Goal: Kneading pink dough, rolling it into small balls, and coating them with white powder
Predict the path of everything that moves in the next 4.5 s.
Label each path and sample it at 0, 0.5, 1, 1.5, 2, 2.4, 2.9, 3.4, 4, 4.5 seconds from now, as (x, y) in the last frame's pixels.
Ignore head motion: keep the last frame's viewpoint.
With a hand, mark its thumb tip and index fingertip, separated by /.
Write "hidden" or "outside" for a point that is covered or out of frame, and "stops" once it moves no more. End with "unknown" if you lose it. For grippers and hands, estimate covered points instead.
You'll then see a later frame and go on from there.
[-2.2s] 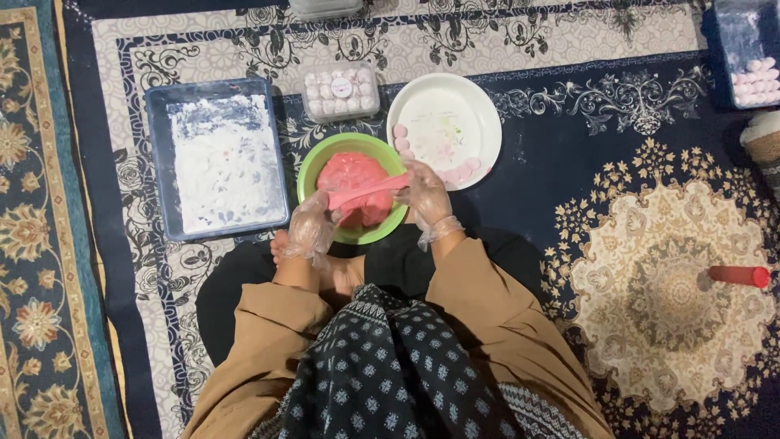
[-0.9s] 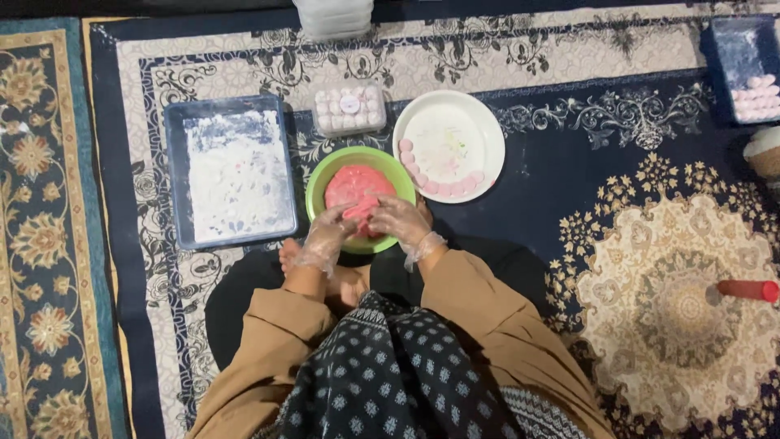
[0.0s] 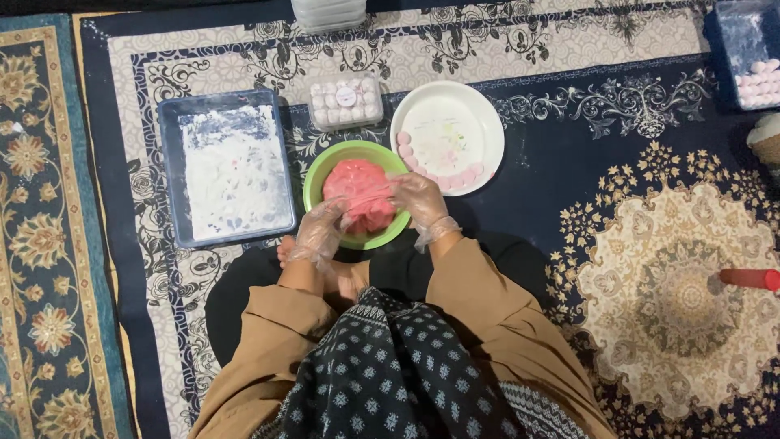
small pink dough ball: (366, 199) (346, 211) (359, 204) (359, 208) (363, 196) (368, 192) (362, 199) (362, 210) (358, 206) (355, 212)
left hand: (343, 202)/(341, 201) (303, 203)/(314, 204) (364, 212)/(355, 195) (365, 212)/(359, 207) (346, 206)/(340, 199) (348, 199)/(349, 198) (346, 207)/(339, 198) (354, 228)/(358, 210) (357, 209)/(354, 193) (357, 220)/(351, 204)
right hand: (389, 186)/(392, 176) (341, 212)/(341, 196) (365, 196)/(368, 186) (362, 210)/(369, 192) (385, 187)/(387, 171) (385, 183)/(390, 177) (377, 192)/(377, 184) (352, 210)/(357, 201) (352, 214)/(355, 190) (361, 214)/(366, 203)

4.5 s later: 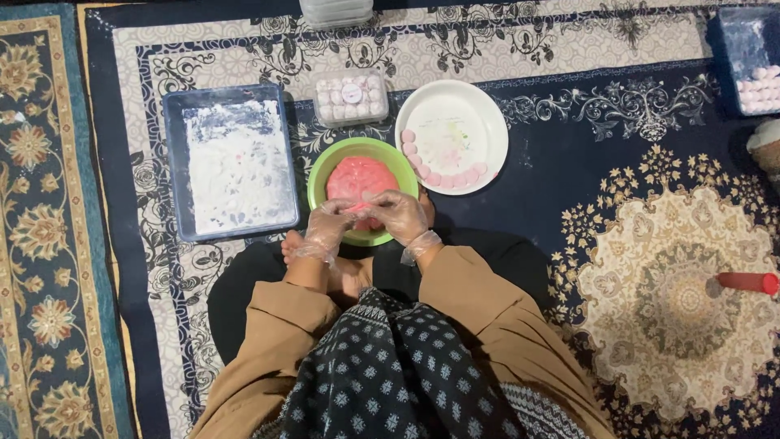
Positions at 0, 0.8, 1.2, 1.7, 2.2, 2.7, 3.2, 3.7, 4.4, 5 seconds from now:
small pink dough ball: (360, 209) (368, 205) (368, 215) (366, 212) (366, 208) (372, 214) (372, 212) (371, 207) (351, 214) (336, 217)
left hand: (361, 216)/(355, 200) (374, 211)/(368, 198) (368, 211)/(361, 205) (356, 214)/(353, 207) (362, 208)/(360, 199) (366, 216)/(366, 210) (371, 213)/(368, 210) (358, 200)/(357, 196) (351, 187)/(363, 177) (340, 190)/(359, 184)
right hand: (365, 210)/(371, 200) (364, 214)/(366, 190) (359, 218)/(356, 201) (357, 226)/(356, 198) (360, 227)/(354, 195) (363, 222)/(360, 205) (367, 224)/(363, 202) (364, 213)/(363, 195) (329, 220)/(327, 169) (316, 229)/(309, 179)

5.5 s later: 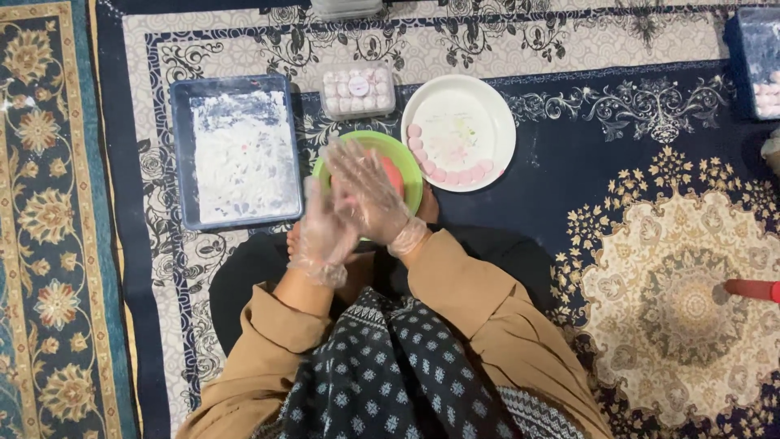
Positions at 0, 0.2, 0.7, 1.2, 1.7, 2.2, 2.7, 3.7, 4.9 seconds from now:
small pink dough ball: (338, 215) (336, 214) (332, 212) (297, 211) (261, 210) (225, 209) (246, 177) (186, 154) (244, 204)
left hand: (308, 176)/(349, 164) (283, 165)/(333, 146) (285, 184)/(325, 160) (279, 246)/(270, 193) (221, 188)/(259, 154) (164, 188)/(199, 151) (187, 166)/(206, 148) (131, 205)/(139, 202) (144, 205)/(143, 201)
right hand: (325, 210)/(322, 157) (306, 252)/(298, 191) (312, 236)/(310, 168) (295, 248)/(279, 182) (236, 191)/(265, 153) (230, 267)/(209, 191) (240, 183)/(238, 160) (207, 161)/(180, 142) (250, 209)/(242, 198)

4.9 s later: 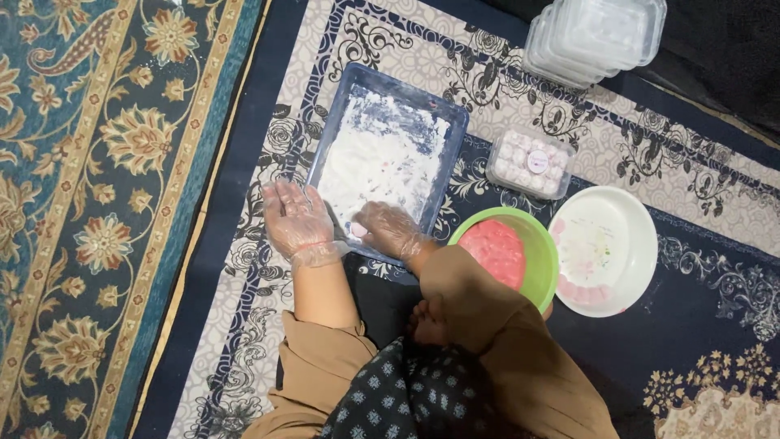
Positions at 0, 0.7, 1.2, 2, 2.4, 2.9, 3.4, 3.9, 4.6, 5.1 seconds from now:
small pink dough ball: (358, 228) (363, 207) (370, 183) (380, 186) (388, 184) (389, 192) (519, 246) (621, 287) (604, 277) (603, 281)
left hand: (269, 196)/(266, 188) (289, 178)/(290, 164) (362, 175)/(381, 164) (374, 177)/(388, 167) (382, 177)/(394, 159) (391, 188)/(398, 172) (402, 214)/(408, 191) (384, 216)/(381, 197) (383, 234)/(373, 215) (368, 222)/(364, 201)
right hand: (363, 237)/(358, 220) (361, 217)/(360, 202) (373, 220)/(365, 191) (385, 211)/(382, 182) (393, 210)/(391, 180) (388, 219)/(397, 186) (430, 219)/(427, 209) (636, 299)/(643, 285) (640, 294)/(623, 275) (651, 300)/(637, 292)

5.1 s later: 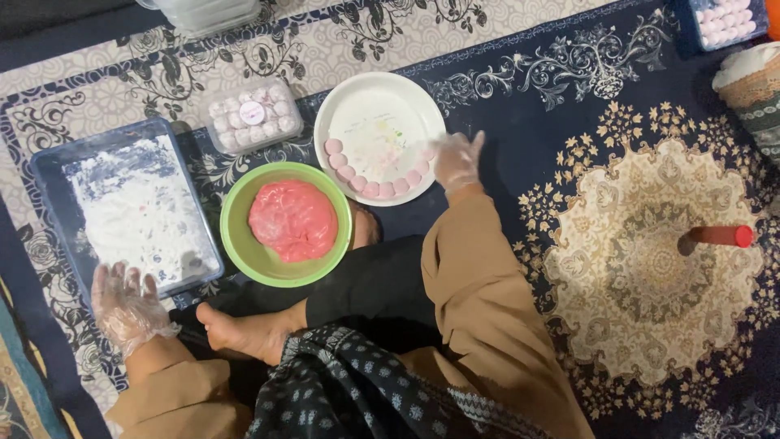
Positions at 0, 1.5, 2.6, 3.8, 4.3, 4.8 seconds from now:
left hand: (110, 281)/(101, 266) (300, 273)/(293, 239) (299, 274)/(291, 240) (300, 247)/(293, 235) (290, 240)/(289, 230) (288, 240)/(279, 225)
right hand: (442, 153)/(430, 154) (309, 253)/(307, 250) (307, 254)/(306, 246) (305, 247)/(305, 240) (305, 238)/(301, 227) (301, 246)/(304, 237)

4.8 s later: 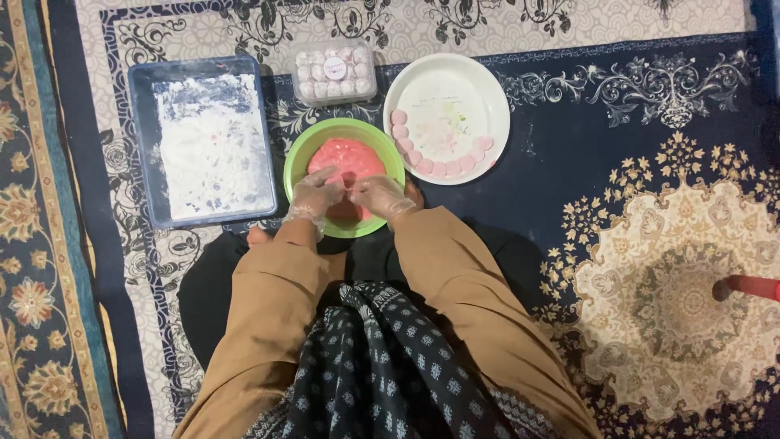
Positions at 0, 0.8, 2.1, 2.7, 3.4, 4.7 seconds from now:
small pink dough piece: (345, 182) (340, 176) (340, 174) (341, 189) (326, 186) (347, 198)
left hand: (341, 185)/(335, 170) (345, 178)/(341, 161) (335, 179)/(330, 163) (339, 191)/(330, 168) (311, 185)/(312, 174) (342, 199)/(339, 191)
right hand: (348, 197)/(351, 190) (354, 186)/(350, 180) (357, 184)/(354, 166) (353, 192)/(351, 184) (352, 204)/(349, 196) (359, 194)/(359, 180)

